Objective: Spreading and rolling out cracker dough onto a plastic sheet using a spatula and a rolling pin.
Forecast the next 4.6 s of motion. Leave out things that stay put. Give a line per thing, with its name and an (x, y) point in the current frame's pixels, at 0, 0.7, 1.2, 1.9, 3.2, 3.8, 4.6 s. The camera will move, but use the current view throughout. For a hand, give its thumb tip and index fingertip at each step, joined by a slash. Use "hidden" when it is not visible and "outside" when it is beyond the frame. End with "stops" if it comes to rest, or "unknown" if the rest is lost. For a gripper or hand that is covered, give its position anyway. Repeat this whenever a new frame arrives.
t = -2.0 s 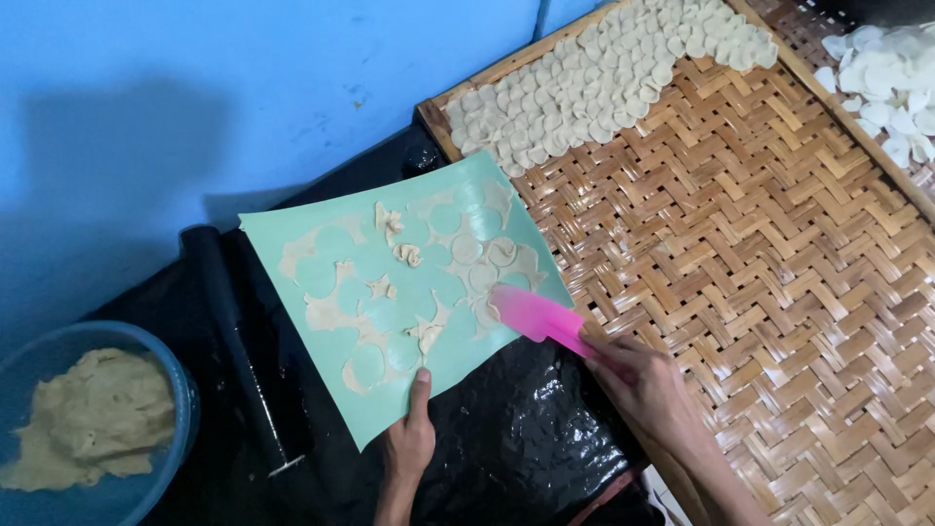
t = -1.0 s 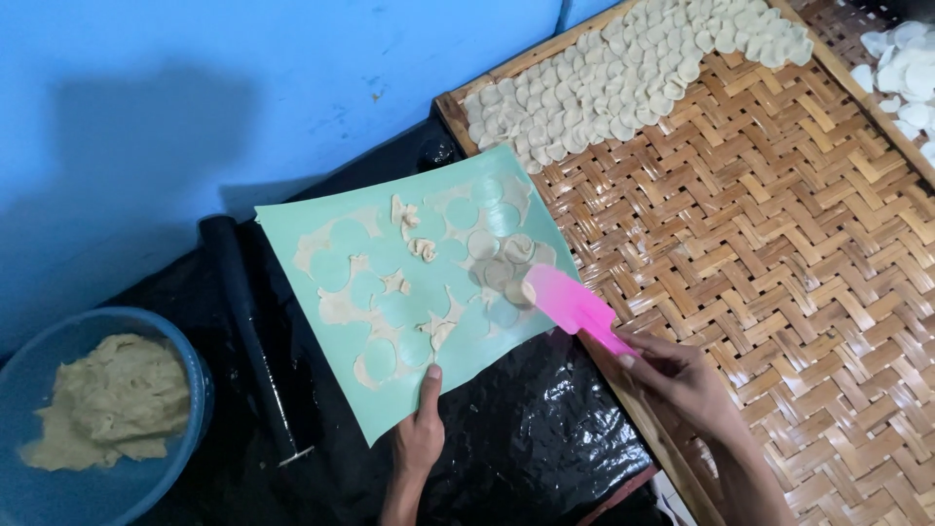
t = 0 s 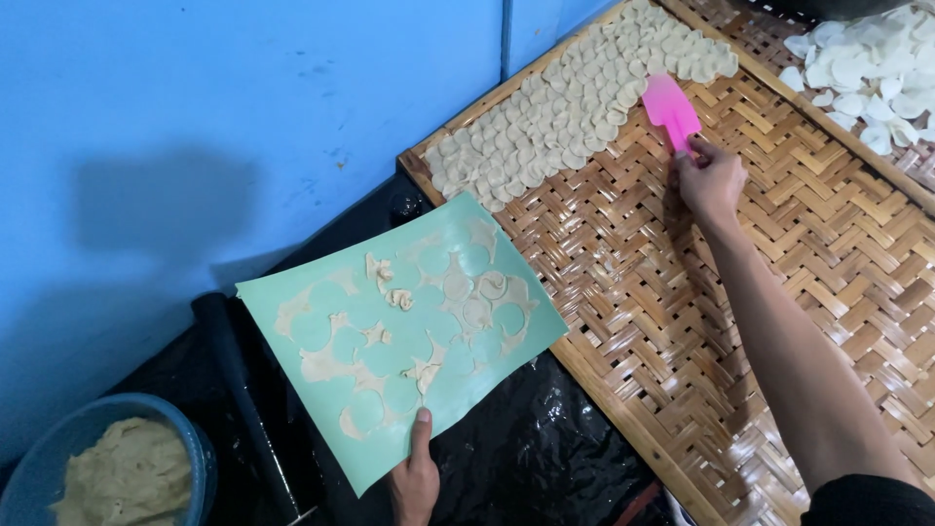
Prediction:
green plastic sheet: (400, 324) (413, 291) (414, 283) (417, 273) stops
pink spatula: (676, 117) (668, 194) (555, 314) (537, 305) (524, 283) (542, 268) (679, 95)
round dough cutout: (457, 288) (457, 288) (457, 288) (457, 288) (457, 288) (473, 275) (638, 69)
left hand: (422, 416)/(421, 407) (378, 375)/(373, 352) (335, 314)/(334, 299) (338, 319)/(344, 306) (339, 315)/(344, 300) (340, 316)/(344, 303) (337, 309)/(341, 296)
right hand: (683, 154)/(693, 138) (684, 253)/(691, 225) (596, 361)/(589, 330) (584, 349)/(571, 315) (572, 314)/(558, 287) (594, 305)/(580, 283) (693, 136)/(699, 118)

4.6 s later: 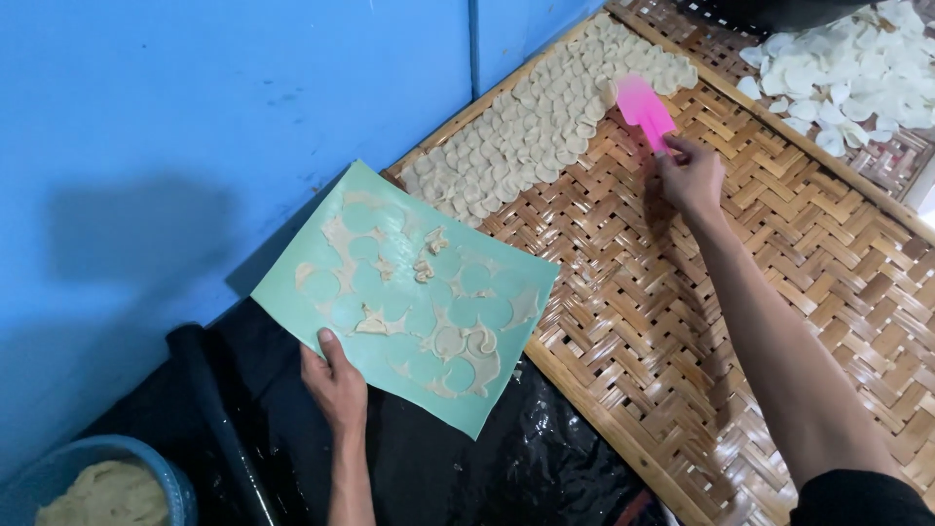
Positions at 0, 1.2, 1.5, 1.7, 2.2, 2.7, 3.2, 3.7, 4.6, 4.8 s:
pink spatula: (649, 115) (511, 320) (507, 330) (504, 319) (519, 308) (530, 283) (506, 318) (497, 310) stops
right hand: (664, 153)/(669, 136) (580, 348)/(554, 318) (582, 340)/(538, 323) (581, 324)/(536, 314) (584, 334)/(560, 310) (588, 316)/(565, 294) (564, 349)/(544, 320) (555, 328)/(533, 306) (542, 317)/(523, 294) (546, 316)/(530, 301)

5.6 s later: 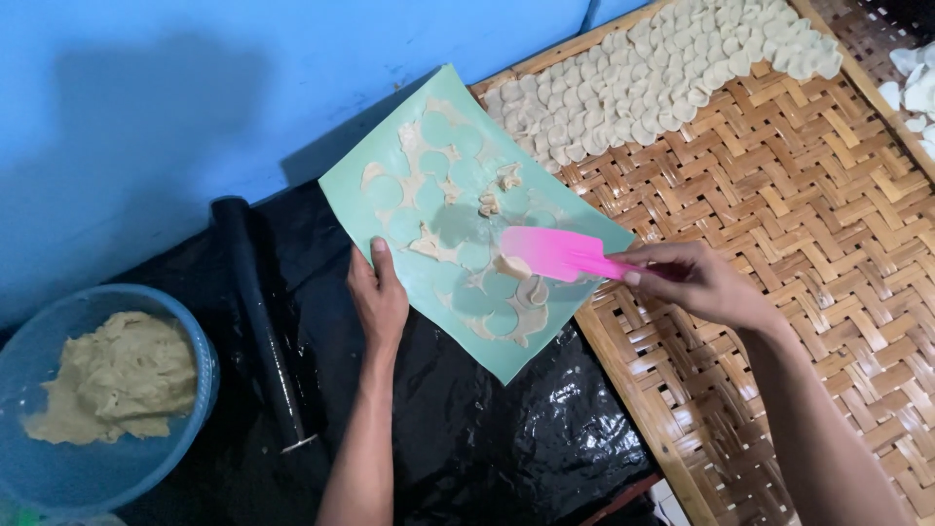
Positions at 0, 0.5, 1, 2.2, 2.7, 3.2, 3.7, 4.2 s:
pink spatula: (570, 256) (683, 153) (788, 91) (608, 239) (606, 281) (511, 270) (490, 265) (488, 262)
round dough cutout: (513, 266) (641, 121) (771, 49) hidden hidden hidden hidden hidden
right hand: (634, 282)/(613, 265) (709, 213)/(700, 195) (786, 142)/(790, 126) (661, 285)/(655, 250) (655, 325)/(652, 295) (563, 312)/(570, 294) (535, 304)/(548, 294) (534, 302)/(546, 289)

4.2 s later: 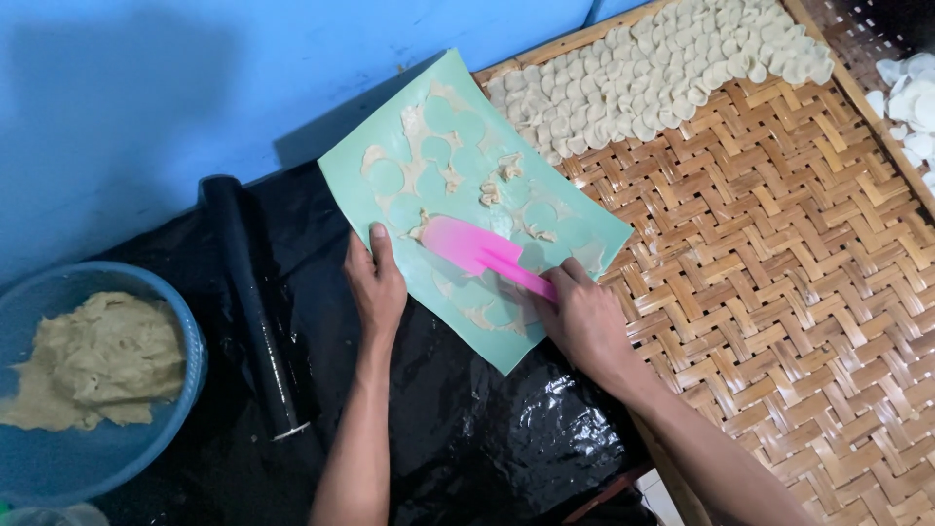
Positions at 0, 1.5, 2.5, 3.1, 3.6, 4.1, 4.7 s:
pink spatula: (489, 254) (581, 221) (595, 259) (591, 270) (607, 277) (627, 242) (587, 271)
right hand: (534, 297)/(547, 284) (618, 275)/(616, 261) (644, 310)/(642, 279) (647, 316)/(635, 287) (667, 322)/(655, 292) (668, 298)/(668, 267) (639, 310)/(635, 281)

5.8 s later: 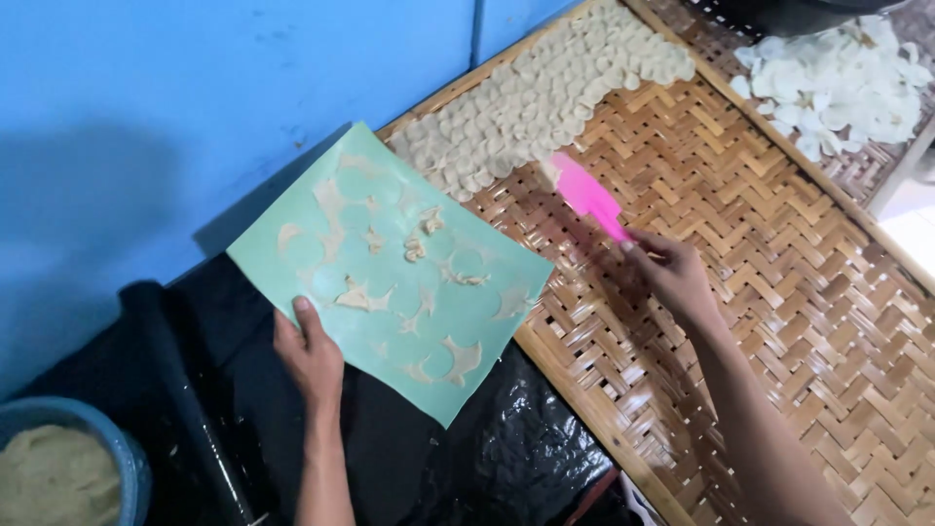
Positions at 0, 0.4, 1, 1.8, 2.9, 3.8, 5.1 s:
green plastic sheet: (392, 270) (393, 269) (397, 277) (363, 312) (323, 437) stops
pink spatula: (593, 200) (636, 136) (637, 134) (593, 204) (483, 392) (378, 492) (435, 436)
round dough cutout: (549, 171) (598, 105) (593, 110) hidden hidden hidden hidden
dough scraps: (392, 264) (392, 264) (392, 264) (392, 264) (392, 264) (318, 426) (335, 414)
left hand: (302, 302)/(301, 283) (300, 299)/(300, 281) (303, 303)/(302, 287) (243, 332)/(259, 313) outside outside outside
right hand: (627, 250)/(622, 234) (657, 181)/(657, 170) (653, 174)/(655, 159) (624, 265)/(628, 238) (547, 432)/(524, 395) outside/(419, 500) (498, 449)/(484, 421)

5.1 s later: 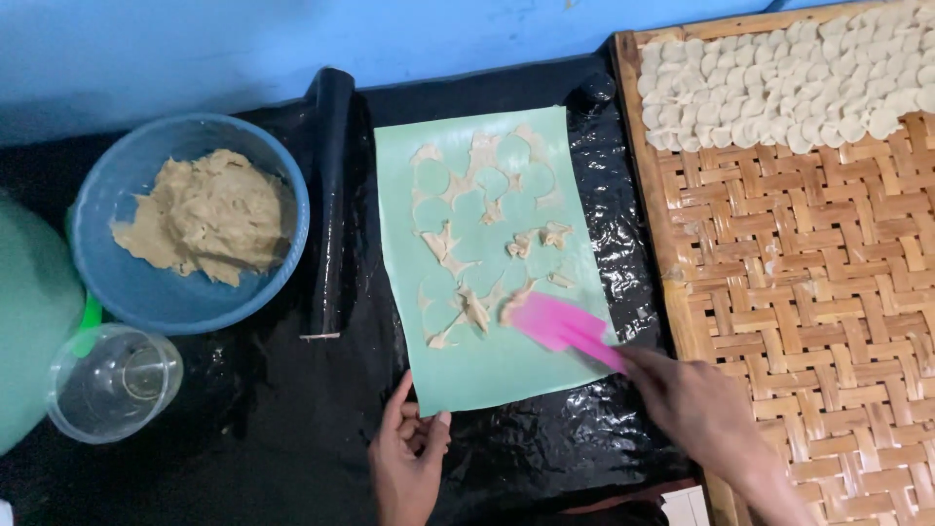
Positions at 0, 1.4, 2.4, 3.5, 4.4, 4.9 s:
pink spatula: (573, 330) (590, 265) (622, 207) (517, 215) (492, 257) (572, 265)
dough scraps: (486, 263) (492, 269) (491, 279) (475, 272) (479, 295) (496, 297)
left hand: (444, 414)/(410, 375) (435, 410)/(411, 374) (431, 409)/(413, 373) (429, 402)/(411, 366) stops
right hand: (633, 372)/(626, 344) (664, 346)/(642, 289) (653, 277)/(645, 234) (589, 246)/(562, 210) (571, 281)/(528, 241) (641, 319)/(617, 275)

